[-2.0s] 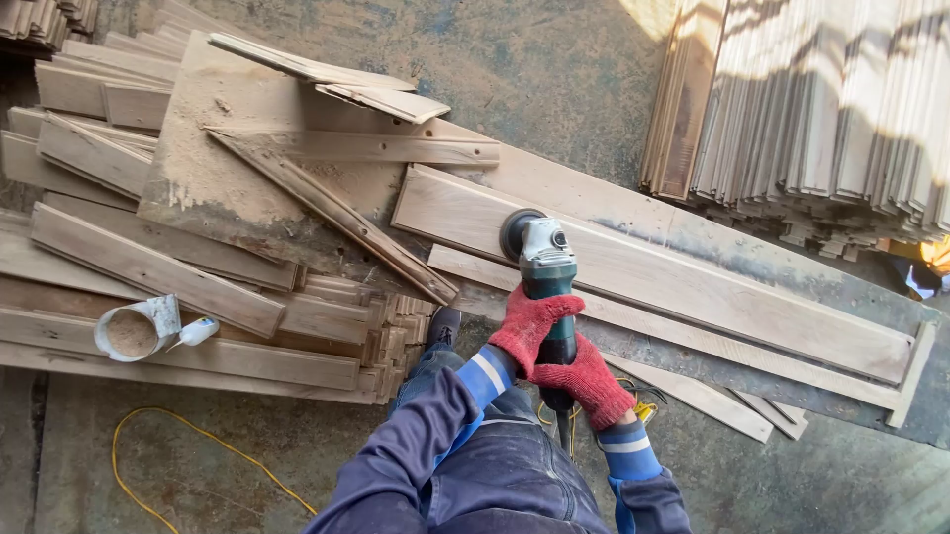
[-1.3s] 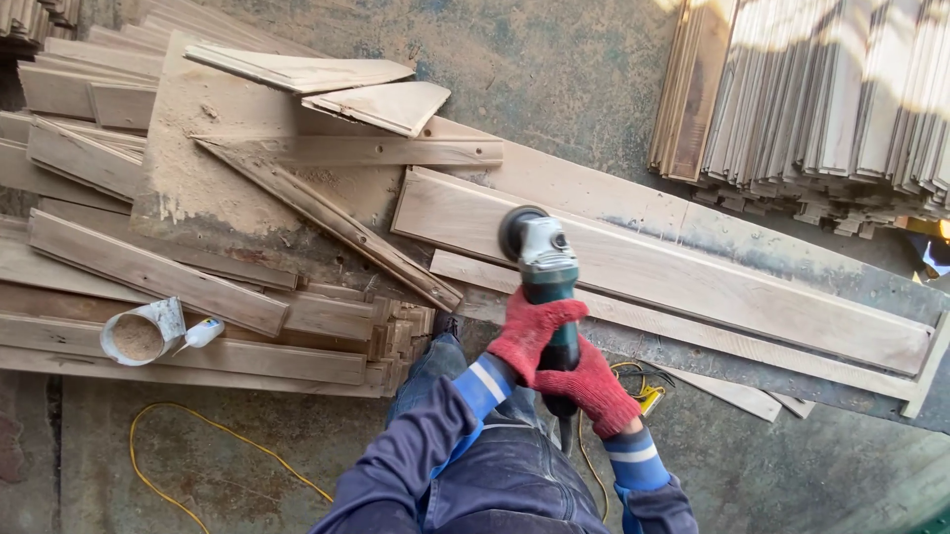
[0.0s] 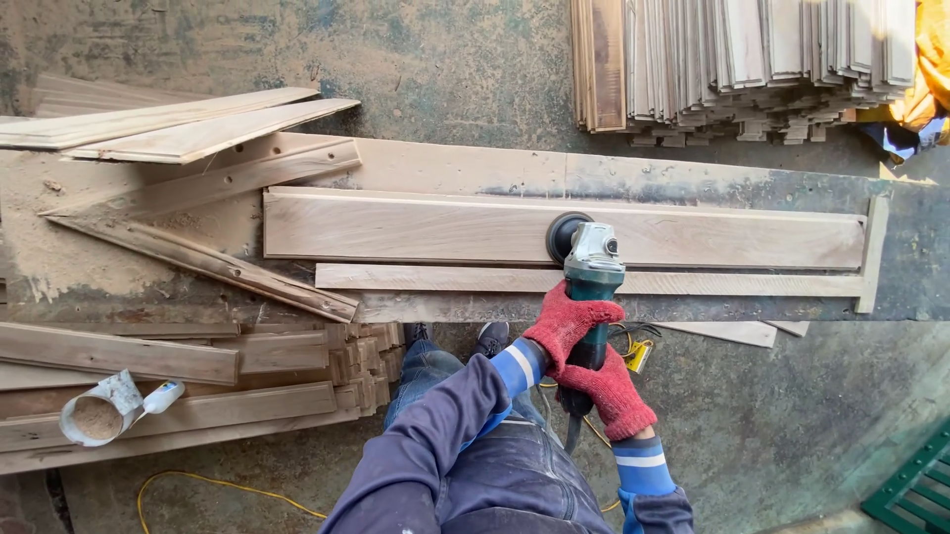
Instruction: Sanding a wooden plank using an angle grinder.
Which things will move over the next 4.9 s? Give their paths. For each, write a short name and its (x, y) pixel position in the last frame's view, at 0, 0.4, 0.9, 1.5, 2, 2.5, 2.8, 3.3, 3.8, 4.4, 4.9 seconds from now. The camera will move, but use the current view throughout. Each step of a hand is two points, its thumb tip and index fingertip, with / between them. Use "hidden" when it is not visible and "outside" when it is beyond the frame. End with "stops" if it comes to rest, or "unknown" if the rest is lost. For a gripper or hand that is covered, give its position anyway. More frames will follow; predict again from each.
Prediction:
teal and silver angle grinder: (589, 294) (528, 299) (426, 303) (503, 302) (574, 306) (460, 264) (376, 255) (453, 254) (601, 265) (485, 262) (359, 273)
left hand: (629, 313)/(597, 288) (564, 314)/(539, 288) (465, 306)/(445, 288) (532, 310)/(509, 286) (598, 333)/(588, 307) (495, 264)/(474, 250) (409, 251)/(393, 242) (488, 255)/(468, 243) (641, 278)/(607, 258) (524, 263)/(500, 248) (388, 264)/(375, 258)
right hand: (550, 373)/(572, 358) (498, 385)/(523, 362) (408, 400)/(435, 357) (478, 392)/(505, 364) (547, 393)/(555, 368) (442, 347)/(471, 323) (365, 346)/(398, 308) (441, 342)/(467, 312) (565, 342)/(583, 328) (465, 351)/(488, 326) (353, 371)/(376, 333)

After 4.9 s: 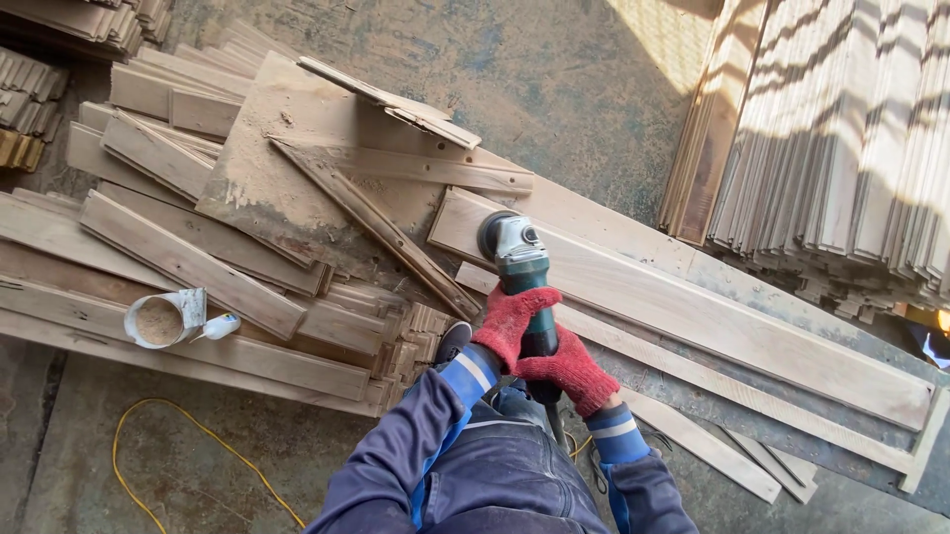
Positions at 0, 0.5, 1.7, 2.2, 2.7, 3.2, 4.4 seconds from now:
teal and silver angle grinder: (527, 291) (588, 311) (635, 339) (517, 281) (603, 300) (723, 367) (516, 279)
left hand: (556, 292)/(532, 282) (622, 323)/(593, 305) (671, 357)/(637, 332) (551, 284)/(527, 276) (632, 309)/(605, 289) (755, 391)/(719, 365) (551, 279)/(529, 271)
right hand: (503, 374)/(524, 348) (564, 390)/(584, 367) (591, 413)/(609, 396) (493, 364)/(514, 337) (563, 373)/(581, 357) (676, 418)/(684, 408) (498, 360)/(518, 334)

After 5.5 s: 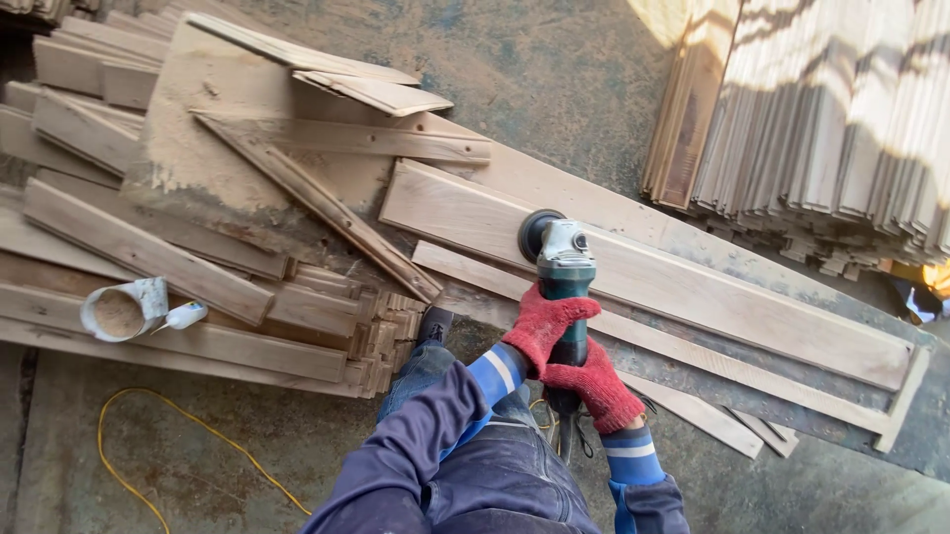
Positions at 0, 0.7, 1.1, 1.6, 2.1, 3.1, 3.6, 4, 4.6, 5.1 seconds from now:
teal and silver angle grinder: (564, 295) (543, 294) (535, 299) (497, 284) (675, 361) (464, 269) (482, 252) (664, 328) (615, 330) (592, 340)
left hand: (606, 307)/(577, 286) (578, 302)/(554, 278) (562, 317)/(549, 292) (536, 288)/(511, 277) (702, 385)/(680, 362) (498, 271)/(475, 261) (514, 255)/(493, 246) (692, 345)/(667, 316) (665, 355)/(625, 324) (625, 361)/(599, 332)
right hand: (532, 378)/(550, 354) (498, 381)/(523, 357) (521, 381)/(528, 359) (484, 370)/(503, 334) (632, 424)/(628, 407) (442, 356)/(465, 322) (460, 335)/(483, 302) (624, 383)/(640, 369) (578, 402)/(596, 381) (541, 401)/(561, 390)

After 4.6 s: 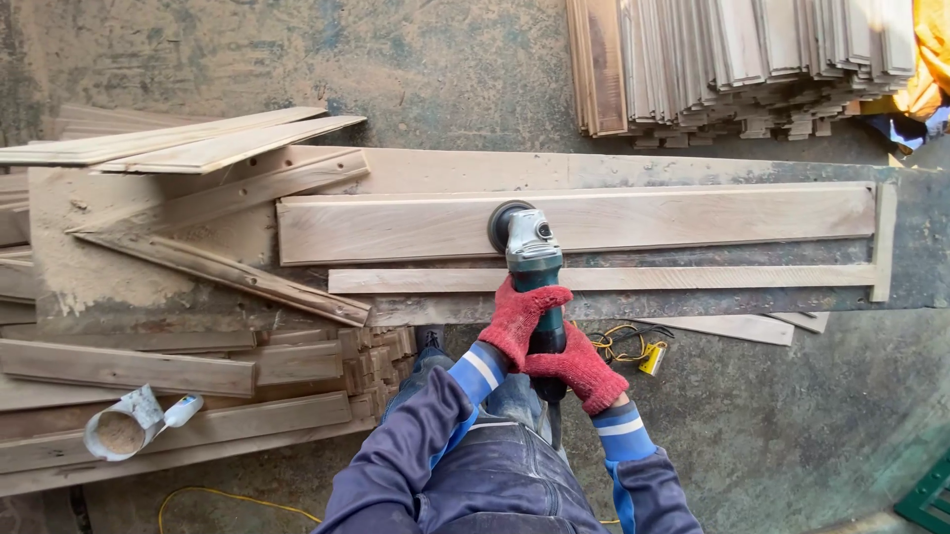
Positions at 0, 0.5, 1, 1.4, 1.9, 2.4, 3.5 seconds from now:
teal and silver angle grinder: (536, 283) (515, 301) (377, 282) (448, 274) (475, 287) (338, 295) (814, 449)
left hand: (585, 291)/(550, 273) (550, 311)/(528, 290) (414, 280)/(398, 269) (479, 279)/(461, 257) (493, 303)/(490, 276) (362, 276)/(364, 279) (725, 317)/(734, 269)
right hand: (518, 365)/(537, 338) (479, 377)/(502, 359) (373, 368)/(395, 331) (422, 364)/(444, 340) (463, 367)/(467, 344) (336, 379)/(352, 330) (755, 455)/(771, 421)

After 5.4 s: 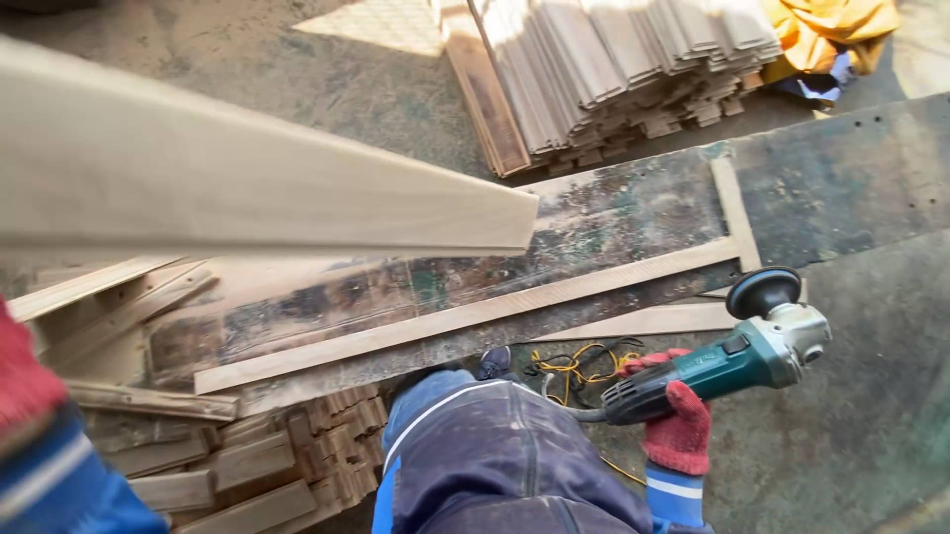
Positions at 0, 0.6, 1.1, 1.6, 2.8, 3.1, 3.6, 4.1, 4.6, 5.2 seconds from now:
teal and silver angle grinder: (720, 366) (725, 369) (741, 364) (721, 340) (334, 345) (314, 340) (340, 339) (299, 343) (217, 350) (201, 353)
long pale wooden plank: (193, 171) (350, 322) (400, 280) (454, 257) stops
left hand: outside (319, 349)/(324, 355) (393, 291)/(398, 299) (422, 287)/(427, 319) (311, 391)/(343, 351) (344, 345)/(347, 328) (325, 350)/(342, 330) (282, 353)/(303, 331) (235, 337)/(250, 328) (223, 337)/(241, 331)
right hand: (671, 392)/(676, 352) (674, 399)/(677, 354) (694, 392)/(694, 351) (680, 378)/(673, 338) (356, 411)/(355, 364) (294, 415)/(310, 381) (356, 386)/(365, 359) (313, 391)/(327, 363) (187, 419)/(218, 379) (162, 426)/(197, 385)

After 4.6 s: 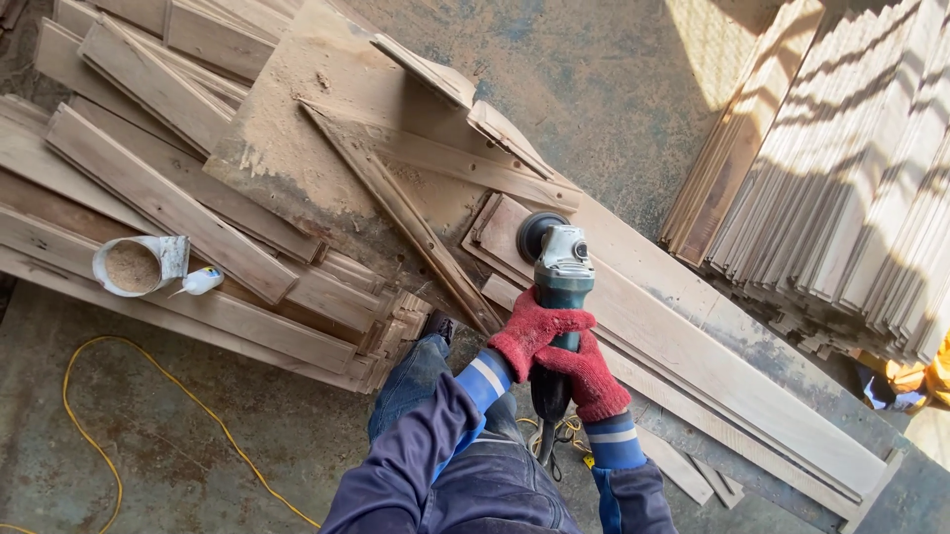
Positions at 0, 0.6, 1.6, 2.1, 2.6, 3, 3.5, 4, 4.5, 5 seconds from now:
teal and silver angle grinder: (560, 304) (557, 301) (688, 389) (597, 325) (522, 269) (537, 278) (544, 280) (524, 282) (529, 276) (533, 277)
left hand: (591, 314)/(570, 294) (585, 306)/(565, 292) (713, 412)/(692, 381) (631, 337)/(609, 311) (548, 264)/(535, 252) (563, 276)/(550, 264) (573, 277)/(559, 263) (550, 277)/(537, 266) (553, 268)/(542, 256) (561, 271)/(546, 258)
right hand: (523, 356)/(542, 328) (520, 355)/(536, 326) (653, 420)/(662, 403) (566, 369)/(577, 343) (493, 321)/(502, 297) (504, 327)/(515, 306) (509, 332)/(520, 312) (495, 338)/(503, 312) (502, 329)/(515, 302) (507, 329)/(519, 305)

